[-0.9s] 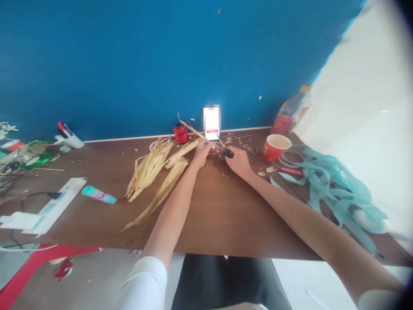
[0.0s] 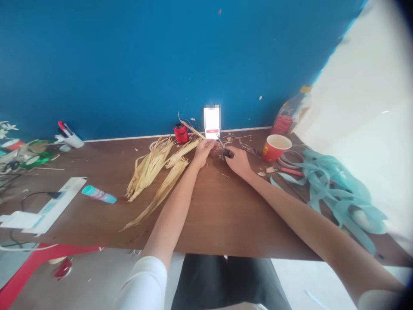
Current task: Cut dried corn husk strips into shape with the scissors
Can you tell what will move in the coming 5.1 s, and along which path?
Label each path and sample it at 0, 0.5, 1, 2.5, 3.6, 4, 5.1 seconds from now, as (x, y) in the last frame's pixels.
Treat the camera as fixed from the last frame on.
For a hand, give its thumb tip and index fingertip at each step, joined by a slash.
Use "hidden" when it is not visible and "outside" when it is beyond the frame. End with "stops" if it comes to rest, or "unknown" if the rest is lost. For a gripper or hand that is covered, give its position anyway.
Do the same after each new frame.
right hand: (225, 156)/(222, 152) (224, 156)/(222, 151) (225, 156)/(222, 152) (229, 152)/(228, 143) (225, 157)/(221, 151) stops

